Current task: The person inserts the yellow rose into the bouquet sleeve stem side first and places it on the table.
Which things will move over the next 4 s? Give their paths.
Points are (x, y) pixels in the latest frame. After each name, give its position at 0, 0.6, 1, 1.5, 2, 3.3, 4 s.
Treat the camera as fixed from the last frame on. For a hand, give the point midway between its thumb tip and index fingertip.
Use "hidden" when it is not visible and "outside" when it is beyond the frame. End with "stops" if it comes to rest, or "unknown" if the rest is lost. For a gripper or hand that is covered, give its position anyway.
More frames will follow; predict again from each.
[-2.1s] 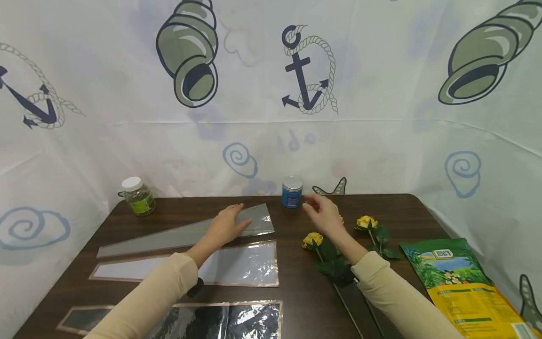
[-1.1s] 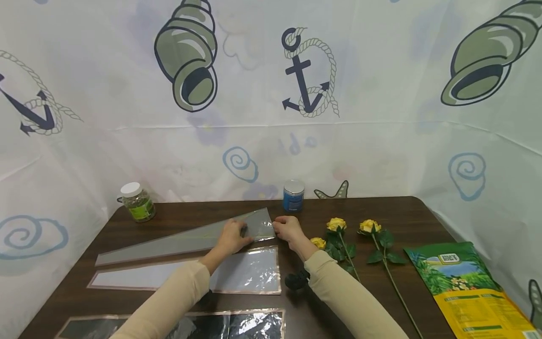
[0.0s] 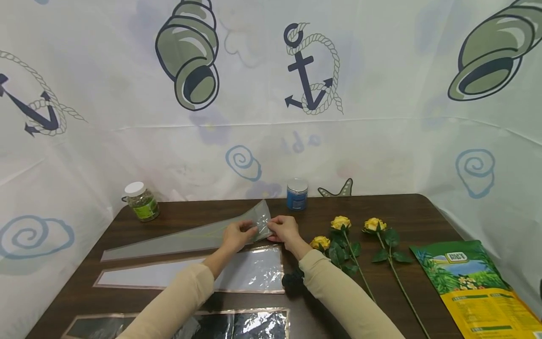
yellow rose: (322, 245) (322, 245) (322, 245) (322, 245) (322, 245) (334, 285) (324, 212)
right hand: (260, 223) (259, 224) (263, 224) (266, 218) (320, 241) (331, 297) (314, 217)

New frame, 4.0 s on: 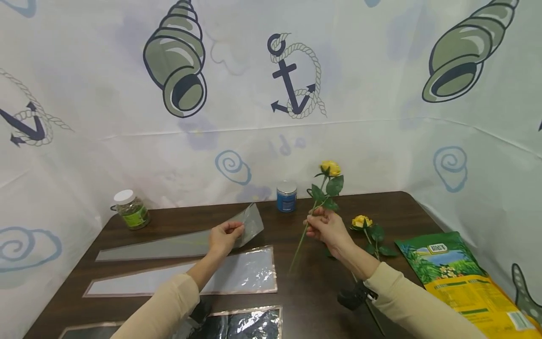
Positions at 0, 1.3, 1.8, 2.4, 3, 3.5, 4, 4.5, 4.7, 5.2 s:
yellow rose: (313, 211) (285, 202) (280, 212) (281, 207) (262, 218) (262, 217) (264, 217) (259, 221) (254, 224) (247, 227)
left hand: (237, 226) (246, 223) (247, 225) (247, 225) (247, 223) stops
right hand: (303, 217) (270, 206) (270, 206) (283, 199) (267, 212) (268, 210) (283, 197) (278, 200) (276, 202) (271, 209)

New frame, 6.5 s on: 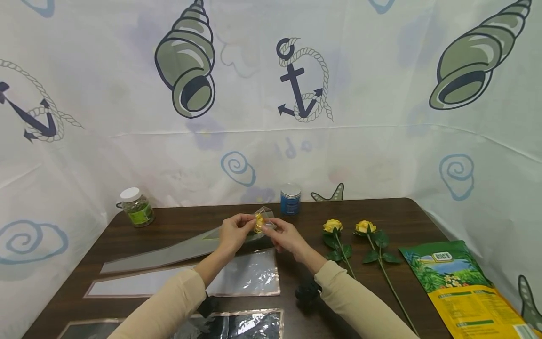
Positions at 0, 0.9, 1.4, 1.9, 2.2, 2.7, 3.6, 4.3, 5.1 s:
white bouquet sleeve: (180, 277) (180, 277) (180, 277) (180, 277) (180, 277) (180, 277) (195, 279) (198, 277) (199, 274)
left hand: (249, 220) (232, 221) (227, 234) (222, 230) (237, 247) (243, 276) (245, 270) (251, 263) (247, 259)
right hand: (257, 224) (255, 224) (264, 231) (272, 231) (283, 246) (281, 269) (263, 267) (259, 261) (263, 257)

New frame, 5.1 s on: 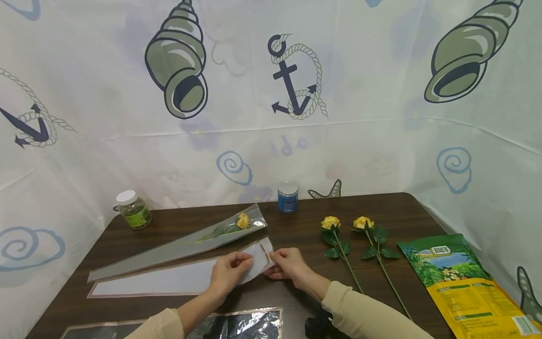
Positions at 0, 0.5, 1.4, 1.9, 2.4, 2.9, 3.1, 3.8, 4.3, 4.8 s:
yellow rose: (346, 261) (346, 261) (346, 261) (345, 263) (331, 233) (331, 209) (324, 212) (296, 226) (285, 231) (288, 233)
right hand: (261, 256) (265, 253) (345, 263) (338, 266) (321, 237) (320, 211) (312, 213) (282, 231) (273, 233) (290, 219)

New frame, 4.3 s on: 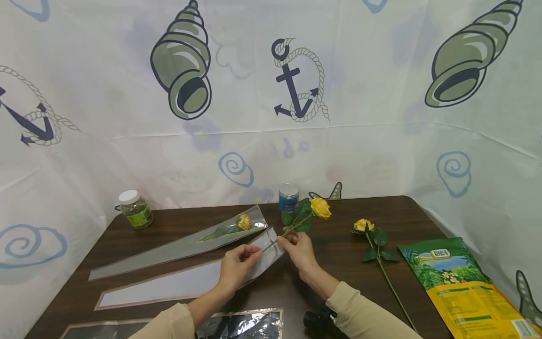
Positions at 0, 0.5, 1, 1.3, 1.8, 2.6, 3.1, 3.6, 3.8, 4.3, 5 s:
yellow rose: (286, 233) (289, 234) (276, 242) (272, 244) (274, 245) (256, 253) (249, 256) (239, 263) (235, 265) (228, 267) (224, 268)
left hand: (253, 252) (253, 252) (253, 248) (255, 247) (254, 248) (255, 246) (256, 246) (256, 244) (256, 244) (253, 245) (237, 264)
right hand: (274, 234) (291, 220) (280, 237) (277, 235) (298, 226) (285, 233) (280, 238) (275, 241) (272, 242) (268, 249) (275, 262)

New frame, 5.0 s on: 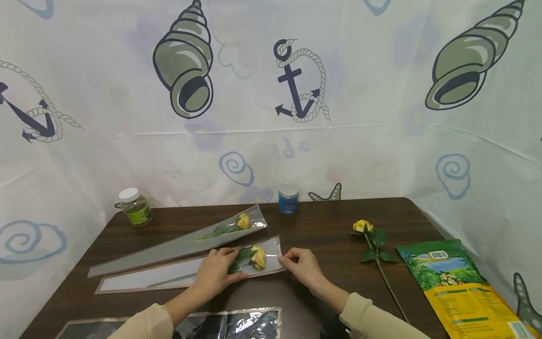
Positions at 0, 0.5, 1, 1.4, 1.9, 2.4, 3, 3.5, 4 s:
black bouquet sleeve: (193, 327) (193, 327) (193, 327) (193, 327) (182, 328) (195, 331) (204, 328) (204, 321) (203, 315)
left hand: (236, 263) (235, 263) (241, 329) (241, 329) (248, 324) (261, 313) (266, 313) (266, 309) (265, 297)
right hand: (274, 261) (281, 265) (292, 312) (284, 323) (276, 321) (273, 310) (272, 306) (277, 303) (281, 298)

